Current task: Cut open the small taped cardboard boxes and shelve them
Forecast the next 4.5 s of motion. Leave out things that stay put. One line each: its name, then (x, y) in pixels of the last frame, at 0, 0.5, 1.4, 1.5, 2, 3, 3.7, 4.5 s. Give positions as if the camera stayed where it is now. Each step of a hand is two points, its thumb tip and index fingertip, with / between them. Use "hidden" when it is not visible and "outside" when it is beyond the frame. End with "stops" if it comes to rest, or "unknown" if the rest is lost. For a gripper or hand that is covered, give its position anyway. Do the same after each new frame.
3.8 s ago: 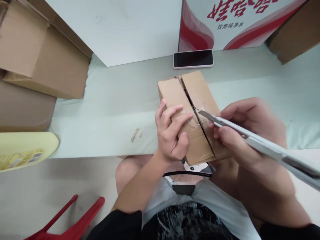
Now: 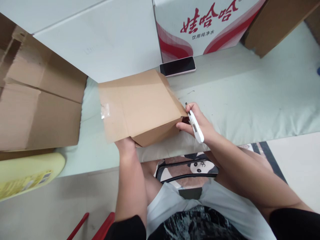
small brown cardboard box: (142, 109) (142, 109) (143, 108) (143, 108) (143, 108) (143, 107) (149, 103) (147, 112)
white utility knife: (195, 125) (195, 125) (194, 124) (194, 124) (194, 124) (194, 124) (201, 118) (214, 115)
left hand: (111, 122)/(118, 110) (118, 118)/(118, 110) (124, 116)/(120, 110) (125, 116)/(122, 110) (127, 117)/(124, 111) (128, 118)/(121, 108) (134, 117)/(130, 113) (113, 124)/(124, 115)
right hand: (175, 125)/(187, 114) (174, 126)/(187, 113) (174, 125)/(187, 114) (174, 126)/(187, 114) (174, 126)/(186, 115) (175, 125)/(186, 115) (180, 116)/(199, 107) (192, 105)/(202, 105)

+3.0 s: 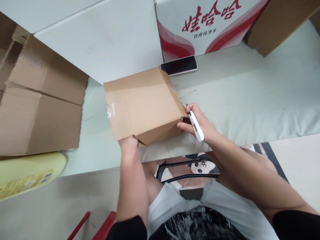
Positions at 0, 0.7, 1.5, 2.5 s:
small brown cardboard box: (144, 107) (151, 103) (148, 112) (174, 98)
white utility knife: (195, 124) (203, 118) (216, 115) (242, 112)
left hand: (130, 117)/(123, 108) (135, 117)/(131, 113) (114, 123)/(125, 115) (134, 131)/(135, 133)
right hand: (176, 125)/(188, 114) (182, 116)/(201, 107) (194, 105)/(204, 105) (221, 93)/(231, 100)

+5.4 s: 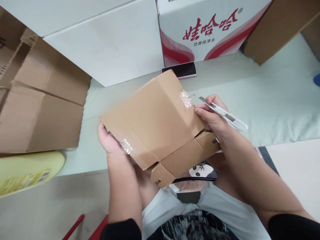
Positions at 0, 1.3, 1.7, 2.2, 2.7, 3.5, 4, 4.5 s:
white utility knife: (224, 114) (217, 119) (218, 119) (218, 119) (218, 119) (217, 119) (216, 119) (214, 119)
left hand: (100, 117)/(120, 112) (128, 116)/(126, 116) (128, 116)/(128, 116) stops
right hand: (194, 110)/(208, 104) (192, 113)/(193, 109) (192, 112)/(193, 110) (192, 112)/(193, 109) (192, 112)/(193, 109) (192, 112)/(193, 110) (191, 113)/(192, 111) (190, 113)/(191, 111)

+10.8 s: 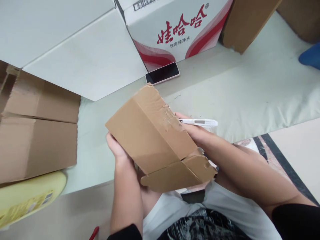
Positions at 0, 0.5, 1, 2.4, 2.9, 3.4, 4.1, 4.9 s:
small brown cardboard box: (159, 142) (153, 133) (143, 129) (152, 133) (154, 132) (150, 133) stops
white utility knife: (198, 122) (204, 115) (204, 114) (196, 121) (204, 113) (206, 110) (198, 111) (191, 95)
right hand: (167, 124)/(172, 124) (176, 114)/(178, 115) (177, 117)/(181, 114) (181, 115)/(179, 113) (181, 109)/(181, 104) (180, 115)/(183, 119) (177, 119)/(179, 121) (191, 107)/(193, 98)

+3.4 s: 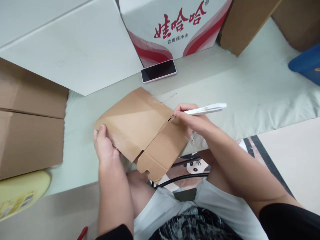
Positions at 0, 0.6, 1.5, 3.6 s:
small brown cardboard box: (144, 132) (143, 132) (143, 132) (133, 131)
white utility knife: (201, 110) (193, 111) (186, 94) (188, 104)
left hand: (105, 125)/(102, 128) (104, 124)/(102, 128) (96, 128)/(101, 125) unknown
right hand: (175, 115)/(178, 119) (171, 119)/(173, 120) (186, 107)/(188, 97) (181, 126)/(167, 112)

